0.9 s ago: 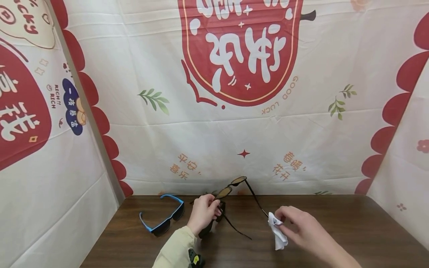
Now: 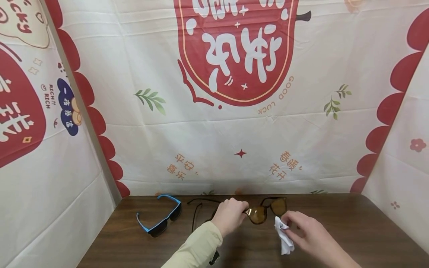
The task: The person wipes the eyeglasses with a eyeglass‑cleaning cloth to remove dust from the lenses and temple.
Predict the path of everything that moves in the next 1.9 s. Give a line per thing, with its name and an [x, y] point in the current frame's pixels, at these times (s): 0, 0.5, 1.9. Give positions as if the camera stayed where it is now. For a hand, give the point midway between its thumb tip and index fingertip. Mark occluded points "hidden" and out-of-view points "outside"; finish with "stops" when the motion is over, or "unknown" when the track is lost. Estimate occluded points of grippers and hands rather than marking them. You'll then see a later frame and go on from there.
brown sunglasses with amber lenses: [266, 210] [266, 225] [269, 229]
white cleaning cloth: [284, 236] [284, 241] [242, 256]
left hand: [252, 215] [252, 224] [221, 221]
right hand: [285, 227] [287, 232] [241, 247]

